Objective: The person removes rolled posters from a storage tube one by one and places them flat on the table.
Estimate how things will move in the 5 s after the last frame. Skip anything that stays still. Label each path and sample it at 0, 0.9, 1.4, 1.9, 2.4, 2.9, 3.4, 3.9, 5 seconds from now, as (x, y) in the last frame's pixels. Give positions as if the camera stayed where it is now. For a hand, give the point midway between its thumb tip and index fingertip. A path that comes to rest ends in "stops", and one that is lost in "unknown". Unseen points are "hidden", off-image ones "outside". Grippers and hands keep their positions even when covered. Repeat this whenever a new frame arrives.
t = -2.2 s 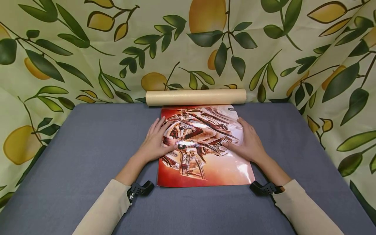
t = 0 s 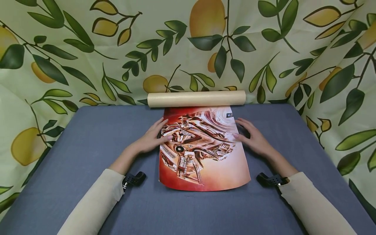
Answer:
cardboard poster tube: (196, 99) (197, 98) (197, 99) (197, 99) (197, 100) (197, 100) (195, 102) (189, 103) (176, 104)
race car poster with white back: hidden hidden hidden hidden (247, 99) (256, 101) (262, 103) (256, 103) (259, 104)
left hand: (170, 127) (187, 96) (189, 97) (189, 97) (189, 98) (189, 98) (186, 99) (179, 101) (166, 102)
right hand: (238, 128) (247, 97) (246, 96) (247, 96) (246, 98) (266, 98) (276, 97) (241, 104) (243, 105)

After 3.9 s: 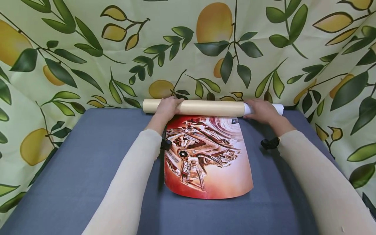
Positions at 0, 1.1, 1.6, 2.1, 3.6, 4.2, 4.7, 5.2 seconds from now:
cardboard poster tube: (194, 108) (181, 109) (157, 110) (167, 109) (176, 110) stops
race car poster with white back: (263, 109) (266, 110) (260, 108) (255, 99) (207, 66) (211, 87) (210, 92) (213, 93)
left hand: (184, 105) (172, 106) (147, 107) (158, 106) (203, 94) (199, 107) (203, 109) (200, 115)
right hand: (248, 109) (249, 110) (259, 108) (258, 100) (214, 83) (218, 93) (216, 98) (220, 99)

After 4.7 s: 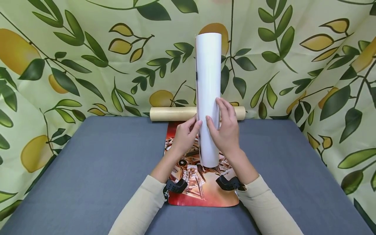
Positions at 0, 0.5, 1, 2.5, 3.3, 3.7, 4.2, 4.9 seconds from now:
race car poster with white back: (209, 101) (212, 102) (217, 100) (211, 104) (207, 117) (206, 122) (203, 129) (204, 148)
left hand: (202, 117) (199, 123) (195, 118) (173, 114) (176, 116) (175, 117) (172, 121) (175, 136)
right hand: (214, 106) (218, 108) (229, 102) (248, 104) (243, 113) (242, 118) (240, 123) (238, 132)

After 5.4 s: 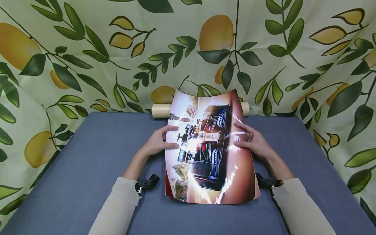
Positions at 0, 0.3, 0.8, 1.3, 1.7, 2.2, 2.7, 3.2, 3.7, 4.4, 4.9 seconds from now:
race car poster with white back: (209, 147) (209, 149) (208, 154) (208, 156) (207, 158) (208, 160) (209, 161) (209, 161) (208, 159) stops
left hand: (179, 137) (178, 134) (179, 137) (180, 139) (181, 141) (181, 139) (179, 138) (180, 137) (177, 131) (176, 141) (169, 153)
right hand: (237, 134) (236, 135) (236, 135) (238, 140) (236, 137) (236, 140) (235, 140) (236, 135) (238, 131) (240, 131) (247, 144)

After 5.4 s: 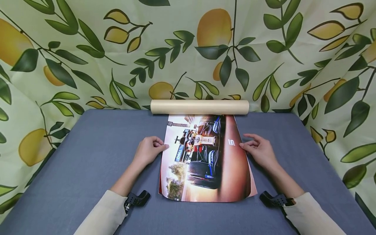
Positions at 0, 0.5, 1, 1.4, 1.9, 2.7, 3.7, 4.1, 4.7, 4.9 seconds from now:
red robot artwork poster: (253, 189) (253, 189) (253, 189) (253, 189) (253, 189) (213, 198) (210, 196) (211, 192) (212, 195) (212, 195)
left hand: (166, 147) (167, 146) (169, 146) (166, 163) (167, 163) (171, 160) (175, 169) (174, 164) stops
right hand: (245, 141) (244, 142) (244, 144) (249, 160) (251, 167) (251, 164) (246, 166) (247, 164) stops

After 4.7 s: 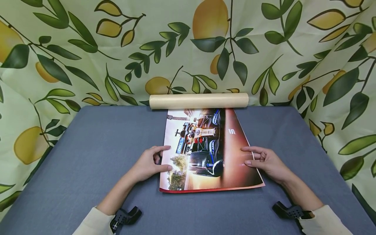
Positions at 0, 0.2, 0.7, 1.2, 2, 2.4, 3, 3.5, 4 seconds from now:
left hand: (172, 158) (172, 158) (172, 152) (177, 159) (176, 158) (175, 158) (175, 156) (179, 164) (178, 163)

